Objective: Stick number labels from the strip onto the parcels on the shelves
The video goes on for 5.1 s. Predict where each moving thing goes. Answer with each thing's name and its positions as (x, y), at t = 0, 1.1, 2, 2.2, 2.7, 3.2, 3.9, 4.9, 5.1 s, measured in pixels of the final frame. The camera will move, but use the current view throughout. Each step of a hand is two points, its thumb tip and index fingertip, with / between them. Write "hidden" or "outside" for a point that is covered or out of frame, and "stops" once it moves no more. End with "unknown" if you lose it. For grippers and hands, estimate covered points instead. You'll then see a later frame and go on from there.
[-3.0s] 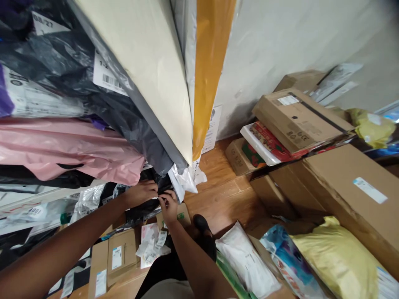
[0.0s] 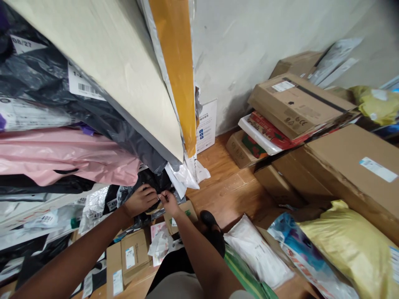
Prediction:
blue-grey plastic parcel: hidden hidden hidden hidden hidden (119, 195) (133, 191) (148, 176) (144, 184)
small black parcel 4007: hidden hidden hidden hidden hidden hidden (123, 196) (132, 181) (128, 184)
white label strip: (160, 197) (165, 198) (162, 196) (166, 201) (168, 200) hidden hidden hidden hidden
left hand: (157, 198)/(156, 200) (162, 197)/(160, 198) (159, 198)/(158, 199) (159, 197)/(159, 198) (163, 200)/(162, 200) (127, 201)/(125, 195) (115, 202)/(117, 201) (138, 190)/(137, 183) (125, 186)/(122, 186)
right hand: (158, 194)/(161, 198) (162, 197)/(161, 200) (162, 195)/(161, 197) (160, 200)/(159, 195) (164, 199)/(162, 202) (163, 220)/(161, 217) (139, 199)/(134, 197) (148, 197)/(145, 192) (146, 199)/(144, 193)

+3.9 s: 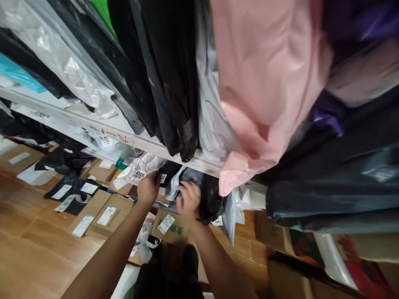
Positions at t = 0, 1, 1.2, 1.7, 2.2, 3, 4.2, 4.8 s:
white quilted mailer 4006: (140, 169) (140, 169) (146, 170) (150, 166) stops
blue-grey plastic parcel: (186, 180) (203, 177) (194, 180) (202, 179) (195, 186) (187, 182) stops
small black parcel 4007: (167, 173) (185, 167) (179, 166) (189, 159) (187, 154) (173, 174) stops
left hand: (158, 173)/(158, 172) (185, 181)/(187, 172) (177, 166)/(172, 163) (197, 173)/(197, 170) (190, 168)/(195, 159) (167, 177)/(160, 185) (160, 184)/(156, 190) (157, 179)/(158, 185)
right hand: (182, 193)/(178, 185) (186, 195)/(185, 186) (183, 196)/(185, 188) (181, 197)/(183, 185) (182, 197)/(184, 185) (170, 195)/(171, 187) (163, 184)/(159, 182) (160, 180)/(157, 183)

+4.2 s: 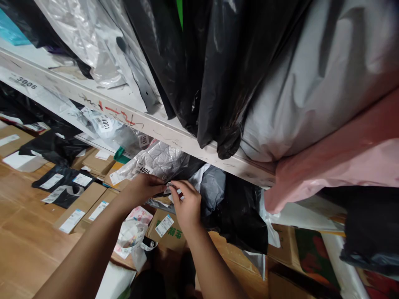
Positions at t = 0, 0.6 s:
left hand: (170, 185)/(164, 192) (166, 178)/(166, 185)

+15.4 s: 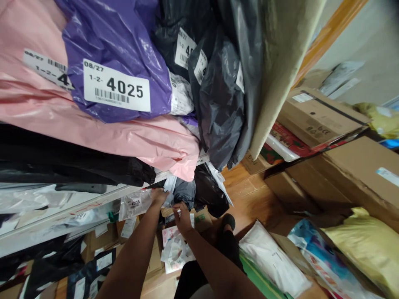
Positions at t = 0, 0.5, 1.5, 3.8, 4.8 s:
white label strip: (177, 213) (178, 213) (189, 235) hidden hidden
left hand: (169, 192)/(166, 193) (169, 191)/(167, 194) (172, 200)/(171, 198) unknown
right hand: (173, 207)/(172, 208) (176, 209)/(172, 212) (187, 238)/(188, 234) (168, 187)/(166, 188) (165, 187)/(167, 188)

